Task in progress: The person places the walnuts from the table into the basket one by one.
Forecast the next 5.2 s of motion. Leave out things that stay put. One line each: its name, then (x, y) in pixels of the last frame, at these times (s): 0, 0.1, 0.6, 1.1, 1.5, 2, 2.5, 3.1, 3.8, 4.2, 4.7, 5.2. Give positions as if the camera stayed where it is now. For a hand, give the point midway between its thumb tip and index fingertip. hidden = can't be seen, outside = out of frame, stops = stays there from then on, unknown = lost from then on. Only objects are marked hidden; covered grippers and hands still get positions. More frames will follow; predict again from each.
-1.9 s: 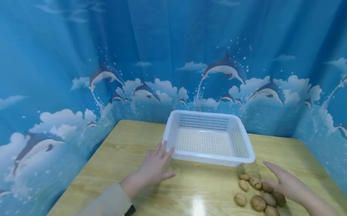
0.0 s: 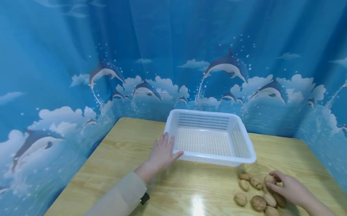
round light-brown walnut: (269, 181) (270, 180) (271, 173) (270, 168) (268, 166) (264, 158) (252, 149) (242, 143) (231, 132) (227, 127) (221, 123) (216, 120)
right hand: (266, 180) (266, 179) (267, 173) (266, 169) (266, 164) (262, 156) (252, 147) (242, 141) (232, 130) (228, 125) (220, 120) (215, 117)

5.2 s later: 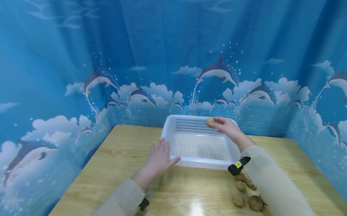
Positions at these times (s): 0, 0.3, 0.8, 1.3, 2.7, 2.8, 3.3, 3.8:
round light-brown walnut: (210, 122) (206, 119) (202, 117) (197, 119) (177, 134) stops
right hand: (210, 120) (205, 118) (201, 116) (196, 118) (181, 124) (183, 121) (204, 115) (221, 123)

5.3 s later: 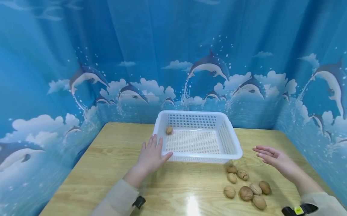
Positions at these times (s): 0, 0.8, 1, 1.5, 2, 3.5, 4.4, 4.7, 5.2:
brown walnut: (265, 187) (265, 187) (265, 187) (264, 187) (265, 176) (240, 140) (223, 129) (218, 125) (209, 121)
right hand: (258, 151) (265, 179) (265, 181) (264, 184) (265, 174) (241, 137) (223, 127) (217, 123) (208, 119)

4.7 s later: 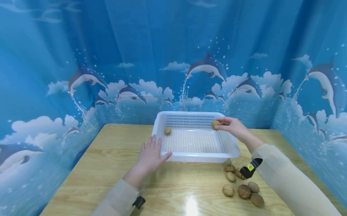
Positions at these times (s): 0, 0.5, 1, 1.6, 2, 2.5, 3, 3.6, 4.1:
brown walnut: (216, 125) (207, 120) (201, 117) (192, 112) (186, 115) (174, 134) stops
right hand: (215, 123) (206, 119) (200, 115) (192, 111) (186, 114) (180, 117) (199, 111) (225, 123) (234, 132)

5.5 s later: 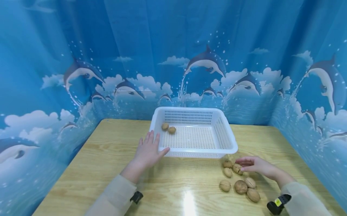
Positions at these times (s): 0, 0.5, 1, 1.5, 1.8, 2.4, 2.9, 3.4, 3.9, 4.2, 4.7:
dark-streaked tan walnut: (238, 169) (238, 169) (243, 163) (250, 153) (247, 144) (219, 129) (204, 119) (192, 114) (185, 117) (180, 126) (180, 126)
right hand: (238, 164) (236, 167) (243, 161) (250, 150) (247, 141) (218, 127) (203, 118) (191, 113) (183, 115) (186, 110) (213, 116)

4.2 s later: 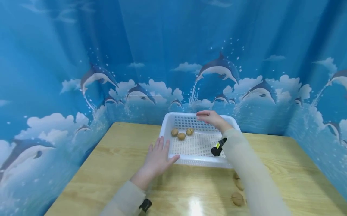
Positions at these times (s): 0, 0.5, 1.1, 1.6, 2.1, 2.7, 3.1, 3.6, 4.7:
small oval walnut: (236, 176) (236, 176) (236, 176) (236, 176) (240, 175) (250, 176) (262, 168) (257, 149) (230, 122)
right hand: (197, 116) (225, 123) (252, 142) (248, 166) (240, 173) (251, 175) (264, 167) (259, 148) (230, 122)

